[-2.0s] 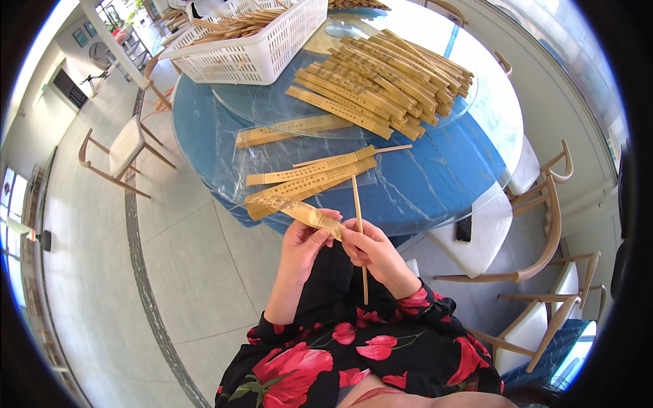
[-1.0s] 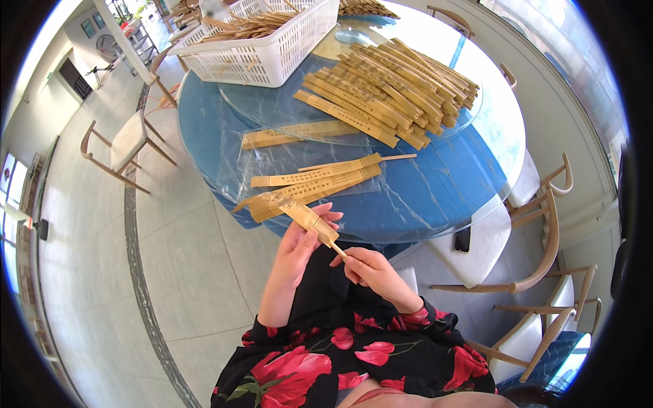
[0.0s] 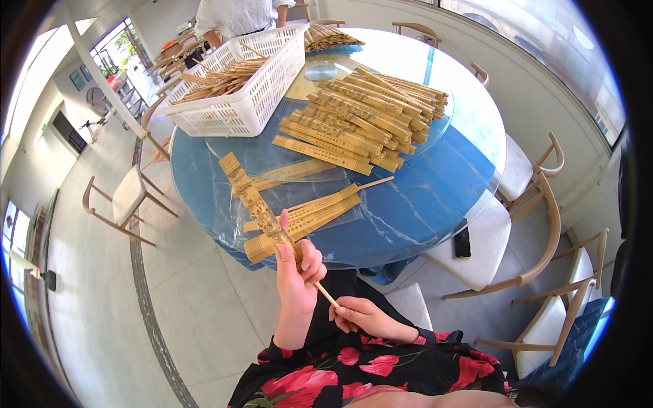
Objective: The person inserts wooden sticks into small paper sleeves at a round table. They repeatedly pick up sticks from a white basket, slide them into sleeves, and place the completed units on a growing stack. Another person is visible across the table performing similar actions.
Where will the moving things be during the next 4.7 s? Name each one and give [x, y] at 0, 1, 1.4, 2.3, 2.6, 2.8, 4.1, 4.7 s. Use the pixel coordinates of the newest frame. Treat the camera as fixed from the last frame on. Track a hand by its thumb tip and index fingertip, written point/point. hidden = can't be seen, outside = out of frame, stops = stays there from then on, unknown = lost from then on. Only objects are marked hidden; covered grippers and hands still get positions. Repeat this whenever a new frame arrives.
printed tan paper sleeve: [261, 211] [287, 229] [280, 246] [267, 214] [264, 213] [265, 218] stops
wooden chopstick: [363, 187] [363, 187] [363, 187] [362, 188] [333, 198] [349, 193] [342, 212] [327, 170]
printed tan paper sleeve: [306, 209] [306, 209] [306, 209] [306, 209] [306, 209] [306, 209] [307, 230] [302, 194]
left hand: [273, 245]/[282, 214] [301, 255]/[316, 233] [262, 245]/[286, 219] [261, 211]/[276, 207] [259, 211]/[274, 211] [259, 215]/[275, 215] [262, 222]/[279, 223] [261, 219]/[277, 224]
right hand: [336, 307]/[331, 320] [334, 291]/[331, 292] [334, 298]/[330, 305] [377, 201]/[370, 182] [376, 203]/[376, 191] [383, 202]/[386, 197] [359, 262]/[352, 274] [343, 183]/[360, 176]

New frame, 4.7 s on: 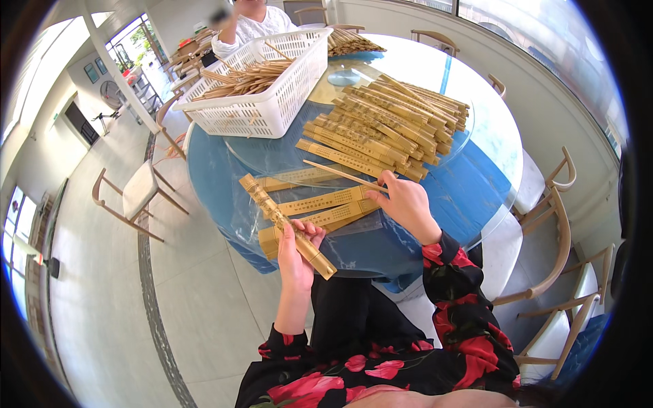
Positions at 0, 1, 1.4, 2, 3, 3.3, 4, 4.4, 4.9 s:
printed tan paper sleeve: [286, 224] [294, 217] [293, 217] [298, 211] [303, 208] [300, 200] [299, 201] stops
wooden chopstick: [352, 177] [375, 280] [373, 280] [344, 266] [339, 270] [334, 266] hidden hidden hidden
left hand: [282, 224]/[298, 229] [281, 216]/[301, 214] [281, 217]/[302, 216] [289, 214]/[311, 216] [294, 211]/[317, 205] [297, 211]/[317, 208] [296, 212]/[317, 220] stops
right hand: [367, 191]/[383, 185] [412, 308]/[404, 303] [413, 309]/[405, 304] [352, 278]/[349, 272] [342, 282]/[344, 279] [337, 262]/[342, 252] [332, 266]/[343, 249] [333, 257]/[341, 247] [334, 258]/[336, 248]

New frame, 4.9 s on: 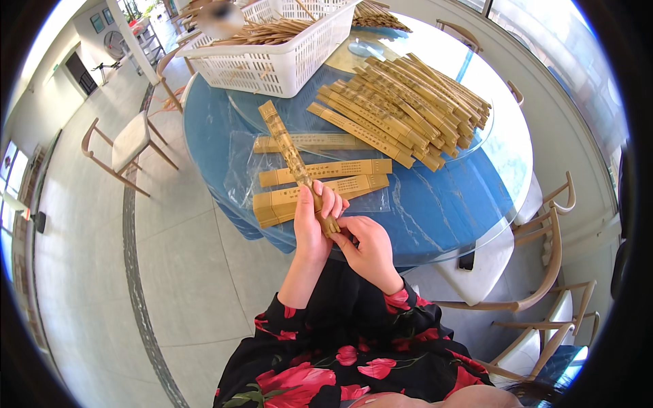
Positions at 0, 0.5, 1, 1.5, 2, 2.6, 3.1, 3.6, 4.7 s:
printed tan paper sleeve: [298, 168] [301, 160] [315, 148] [318, 141] hidden hidden hidden hidden hidden
stack of sleeved chopsticks: [402, 111] [402, 111] [402, 111] [402, 111] [402, 111] [408, 104] [420, 98] [434, 81] [442, 85]
left hand: [299, 184]/[318, 194] [310, 189]/[327, 198] [326, 191]/[341, 198] [341, 197]/[347, 191] [372, 215]/[375, 212] [347, 164]/[341, 141] [342, 170]/[343, 144] [340, 170]/[345, 145] [337, 127]/[341, 108]
right hand: [333, 237]/[336, 226] [333, 234]/[339, 229] [340, 225]/[349, 229] [345, 196]/[359, 165] [403, 130]/[402, 101] [373, 133]/[369, 107] [394, 128]/[381, 99] [426, 110]/[412, 77] [358, 155]/[353, 129]

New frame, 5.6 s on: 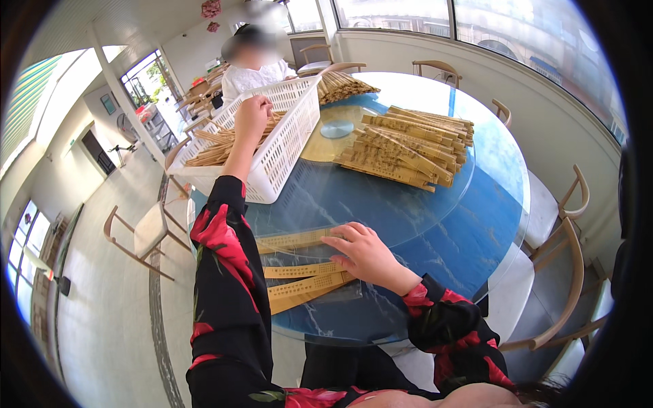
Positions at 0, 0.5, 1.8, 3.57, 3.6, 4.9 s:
printed tan paper sleeve: [301, 271] [301, 271] [321, 266] [262, 256] [264, 255] [304, 263]
wooden chopstick: hidden [252, 155] hidden [352, 232] [352, 237] [349, 254]
left hand: [270, 106]/[270, 108] [200, 172]/[207, 166] [325, 265]/[324, 260] [246, 248]/[266, 245] [249, 248]/[274, 245] [333, 269]/[330, 256]
right hand: [334, 259]/[323, 239] [338, 242]/[333, 211] unknown

